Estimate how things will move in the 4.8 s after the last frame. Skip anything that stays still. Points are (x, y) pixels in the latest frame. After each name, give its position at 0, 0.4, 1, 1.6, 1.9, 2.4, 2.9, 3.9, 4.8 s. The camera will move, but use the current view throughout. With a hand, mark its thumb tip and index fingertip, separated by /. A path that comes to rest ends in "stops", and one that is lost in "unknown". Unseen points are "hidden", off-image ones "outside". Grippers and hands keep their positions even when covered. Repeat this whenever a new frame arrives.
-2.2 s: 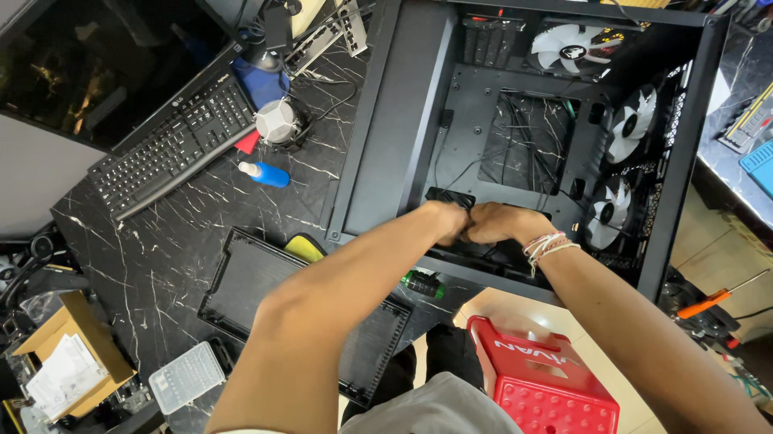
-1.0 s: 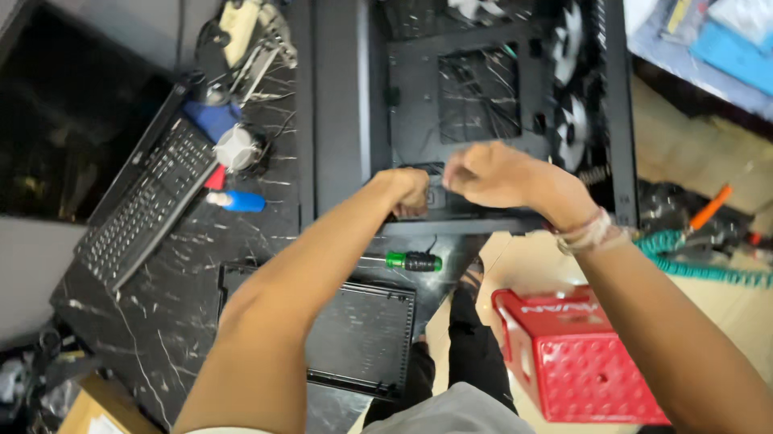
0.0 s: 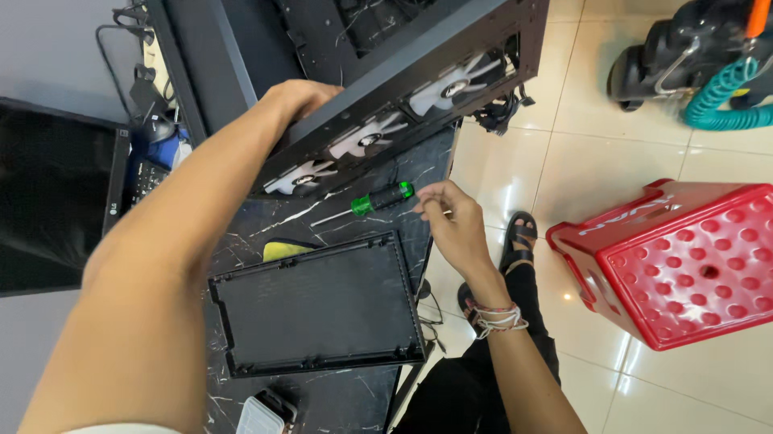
left hand: (362, 106)/(358, 119) (365, 107)/(358, 105) (357, 112)/(355, 120) (345, 105)/(353, 111) (334, 101)/(351, 109) (358, 116)/(363, 113) (366, 135)/(367, 137) (375, 118)/(373, 128) (364, 128)/(375, 129)
right hand: (430, 209)/(419, 204) (429, 213)/(417, 214) (427, 214)/(415, 214) (426, 216)/(414, 216) (427, 216)/(415, 216) (427, 217)/(415, 217) (426, 216)/(415, 218) (422, 217)/(412, 216) (413, 213)/(403, 214)

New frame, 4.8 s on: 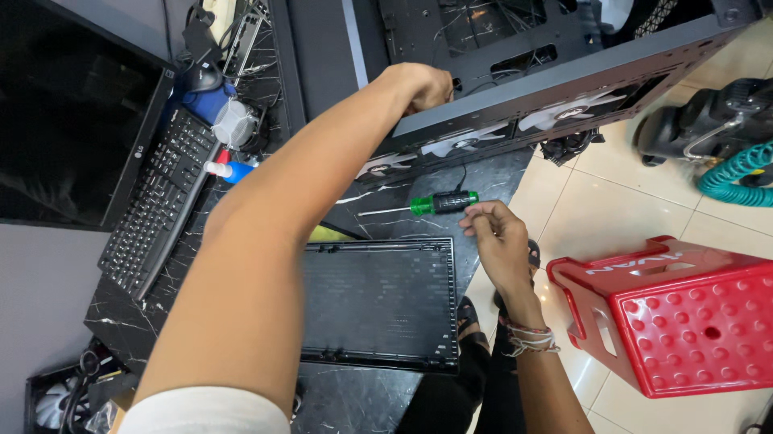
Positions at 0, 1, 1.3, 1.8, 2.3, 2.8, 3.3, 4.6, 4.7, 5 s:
left hand: (443, 125)/(450, 129) (445, 158)/(448, 154) (431, 161)/(445, 148) (451, 158)/(448, 147) (460, 154)/(449, 150) (474, 145)/(455, 139) (437, 101)/(455, 115) (455, 83)/(445, 103) (455, 84)/(444, 103) (446, 90)/(439, 102)
right hand: (479, 222)/(467, 220) (486, 225)/(474, 222) (484, 226)/(473, 222) (485, 225)/(473, 220) (488, 227)/(476, 222) (499, 220)/(486, 214) (501, 216)/(488, 212) (492, 244)/(477, 236) (498, 249)/(484, 239) (525, 259)/(512, 251)

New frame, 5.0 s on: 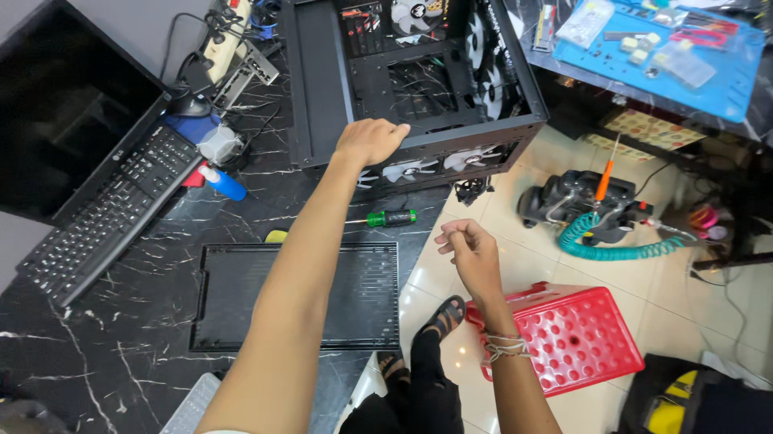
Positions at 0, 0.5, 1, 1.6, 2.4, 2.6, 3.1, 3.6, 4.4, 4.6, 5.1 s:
left hand: (407, 133)/(398, 144) (408, 130)/(397, 144) (405, 131)/(397, 143) (404, 132)/(396, 145) (405, 131)/(397, 144) (404, 131)/(397, 143) (406, 134)/(392, 147) (405, 135)/(393, 148) (377, 146)/(386, 143) (376, 145)/(387, 146) (394, 158)/(394, 159)
right hand: (451, 240)/(443, 237) (456, 247)/(449, 244) (457, 238)/(450, 236) (452, 243)/(443, 240) (448, 246)/(439, 243) (447, 246)/(438, 243) (443, 239)/(435, 237) (430, 230)/(422, 228) (441, 224)/(432, 222) (441, 212)/(431, 210) (442, 103)/(433, 105)

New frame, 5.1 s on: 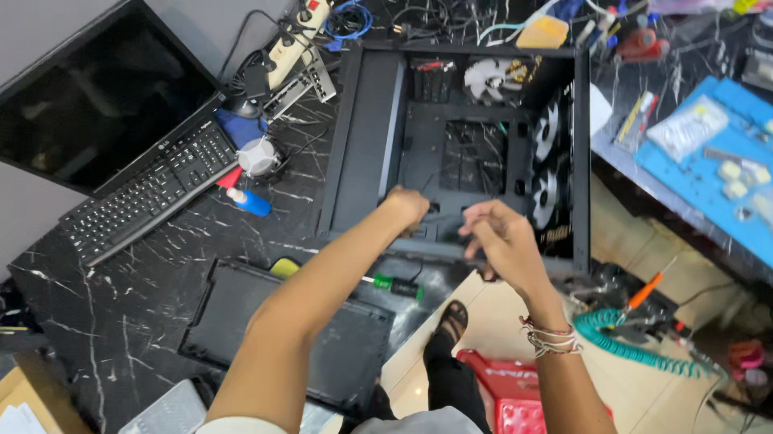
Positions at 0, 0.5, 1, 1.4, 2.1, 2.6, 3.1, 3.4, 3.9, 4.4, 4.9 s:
left hand: (421, 225)/(422, 224) (418, 235)/(417, 229) (418, 231)/(420, 229) (418, 229)/(421, 228) (425, 239)/(420, 231) (426, 240)/(418, 245) (428, 221)/(424, 223) (433, 228)/(422, 232) (442, 237)/(431, 238) (440, 162)/(413, 134) (486, 258)/(489, 251)
right hand: (476, 230)/(466, 225) (444, 232)/(434, 243) (448, 252)/(447, 257) (447, 245)/(447, 248) (446, 244)/(445, 248) (447, 238)/(448, 242) (444, 216)/(443, 223) (446, 230)/(469, 244) (472, 237)/(476, 246) (516, 233)/(511, 225) (499, 233)/(502, 229)

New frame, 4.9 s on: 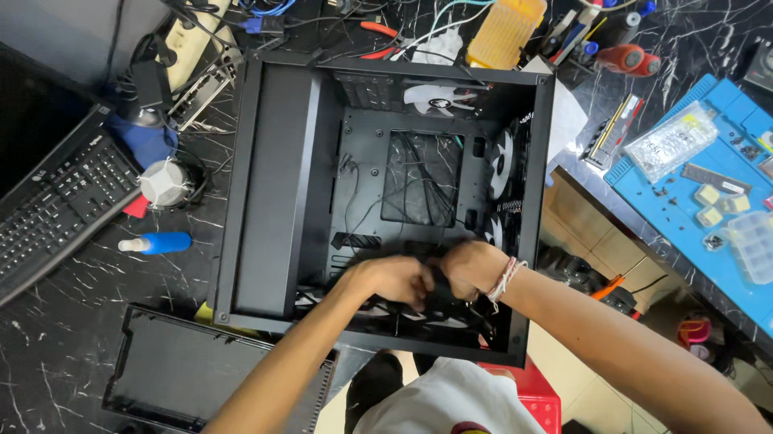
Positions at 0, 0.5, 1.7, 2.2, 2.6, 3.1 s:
thin black fan cable: (351, 203) (351, 203) (367, 205) (394, 230) (405, 237) (414, 240)
left hand: (424, 317)/(432, 300) (434, 307)/(438, 298) (358, 239)/(359, 219) (398, 224)/(405, 222) (404, 229)/(423, 235) (418, 291)/(417, 242)
right hand: (446, 275)/(449, 270) (432, 273)/(434, 266) (407, 308)/(428, 324) (429, 277)/(410, 280) (427, 280)/(413, 263) (419, 266)/(410, 259)

